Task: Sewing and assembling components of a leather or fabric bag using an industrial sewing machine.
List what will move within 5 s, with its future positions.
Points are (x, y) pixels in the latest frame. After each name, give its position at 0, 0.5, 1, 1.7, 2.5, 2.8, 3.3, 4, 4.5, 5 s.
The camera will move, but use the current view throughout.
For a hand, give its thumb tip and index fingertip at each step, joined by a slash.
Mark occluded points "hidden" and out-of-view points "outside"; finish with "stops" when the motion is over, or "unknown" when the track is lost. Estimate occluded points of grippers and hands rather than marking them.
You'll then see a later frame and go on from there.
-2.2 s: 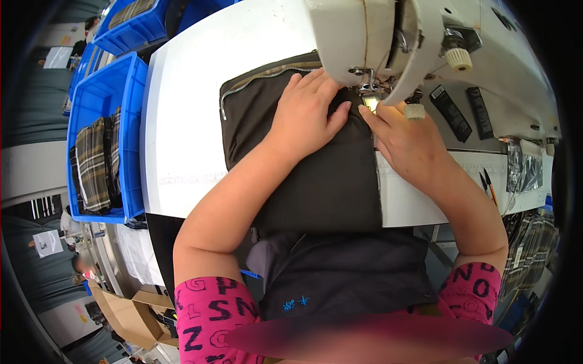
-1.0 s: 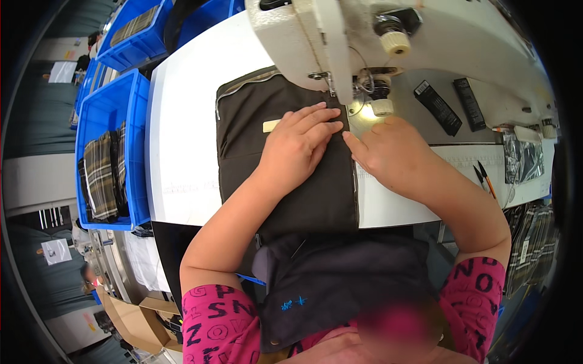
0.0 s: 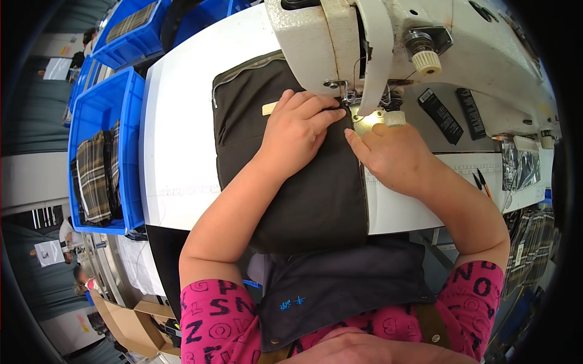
plaid bag panel with dark lining: (293, 150) (293, 151) (292, 152) (288, 150) (288, 136) (287, 144) (289, 164) (287, 154) (285, 154) (286, 145)
left hand: (322, 123)/(340, 110) (323, 128)/(343, 112) (322, 112)/(334, 101) (332, 165)/(344, 141) (331, 137)/(342, 114) (333, 172)/(344, 141) (335, 236)/(338, 225) (282, 226)/(297, 212) (244, 227)/(253, 200) (223, 114)/(216, 117)
right hand: (363, 146)/(355, 136) (364, 149)/(353, 134) (366, 144)/(352, 122) (372, 170)/(354, 148) (364, 151)/(353, 130) (365, 173)/(354, 150) (367, 230)/(360, 218) (355, 234)/(352, 226) (348, 236)/(346, 228) (345, 237)/(344, 230)

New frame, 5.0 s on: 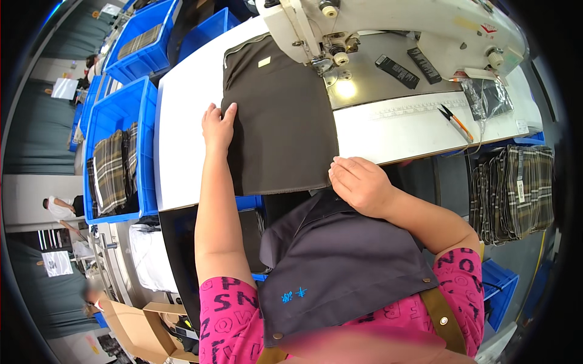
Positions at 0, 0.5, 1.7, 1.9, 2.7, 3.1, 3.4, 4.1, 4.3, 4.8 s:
plaid bag panel with dark lining: (281, 116) (279, 116) (277, 105) (277, 97) (270, 73) (268, 65) (269, 65) (258, 87) (256, 104) (257, 122)
left hand: (229, 104)/(223, 110) (225, 100)/(221, 116) (334, 167)/(338, 137) (331, 156)/(335, 127) (322, 113)/(321, 88) (317, 94)/(310, 75) (307, 98)/(316, 86) (314, 107)/(323, 88) (326, 112)/(323, 86) (328, 112)/(326, 88)
right hand: (339, 181)/(336, 174) (340, 184)/(336, 176) (353, 184)/(346, 170) (352, 176)/(343, 160) (343, 126)/(333, 115) (340, 107)/(330, 98) (339, 100)/(327, 91) (341, 99)/(329, 89) (343, 100)/(332, 91) (346, 106)/(338, 98)

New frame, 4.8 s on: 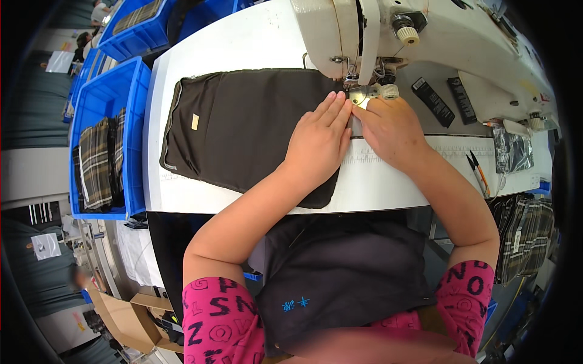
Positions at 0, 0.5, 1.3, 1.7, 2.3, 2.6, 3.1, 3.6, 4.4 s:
plaid bag panel with dark lining: (260, 132) (253, 120) (240, 126) (257, 197) (282, 171) (282, 174) (289, 154) stops
left hand: (346, 130)/(348, 102) (345, 116)/(345, 90) (332, 191)/(328, 130) (304, 258)/(329, 237) (234, 100)/(218, 81) (316, 96)/(322, 79) (332, 87)/(332, 75) (367, 101)/(365, 99) (379, 107)/(385, 92)
right hand: (367, 125)/(360, 115) (366, 116)/(357, 106) (368, 106)/(358, 97) (340, 143)/(329, 120) (339, 216)/(316, 218) (323, 243)/(322, 222) (332, 195)/(339, 180) (425, 142)/(421, 131) (408, 140)/(399, 122)

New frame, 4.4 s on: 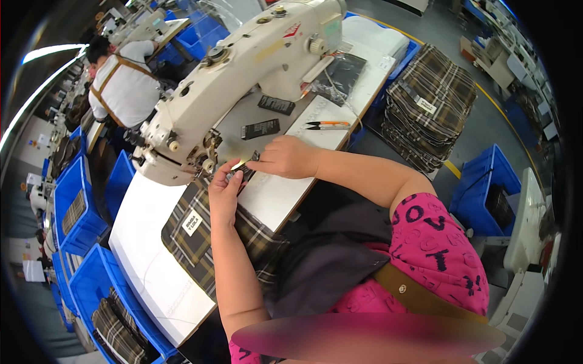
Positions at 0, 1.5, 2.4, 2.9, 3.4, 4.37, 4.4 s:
black printed care label: (243, 170) (257, 186) (257, 187) (255, 192) (200, 189) (209, 196) (210, 194)
left hand: (238, 170)/(235, 158) (255, 191)/(248, 185) (256, 193)/(248, 186) (251, 194)/(247, 194) (195, 190)/(195, 191) (201, 193)/(202, 196) (203, 191)/(204, 194)
right hand: (268, 168)/(248, 167) (272, 181)/(272, 174) (274, 181)/(274, 175) (275, 183)/(276, 178) (252, 229)/(231, 207) (258, 217)/(237, 200) (258, 217)/(236, 201)

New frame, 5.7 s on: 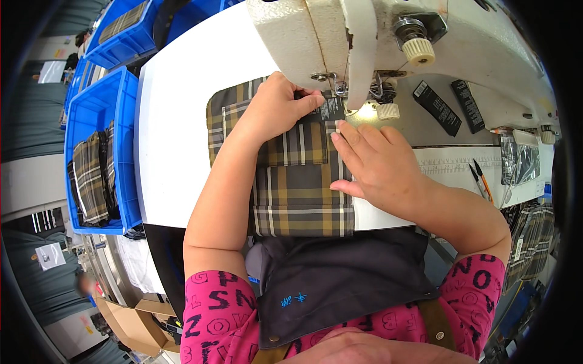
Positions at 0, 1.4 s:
left hand: (318, 98)/(315, 94) (321, 132)/(335, 115)

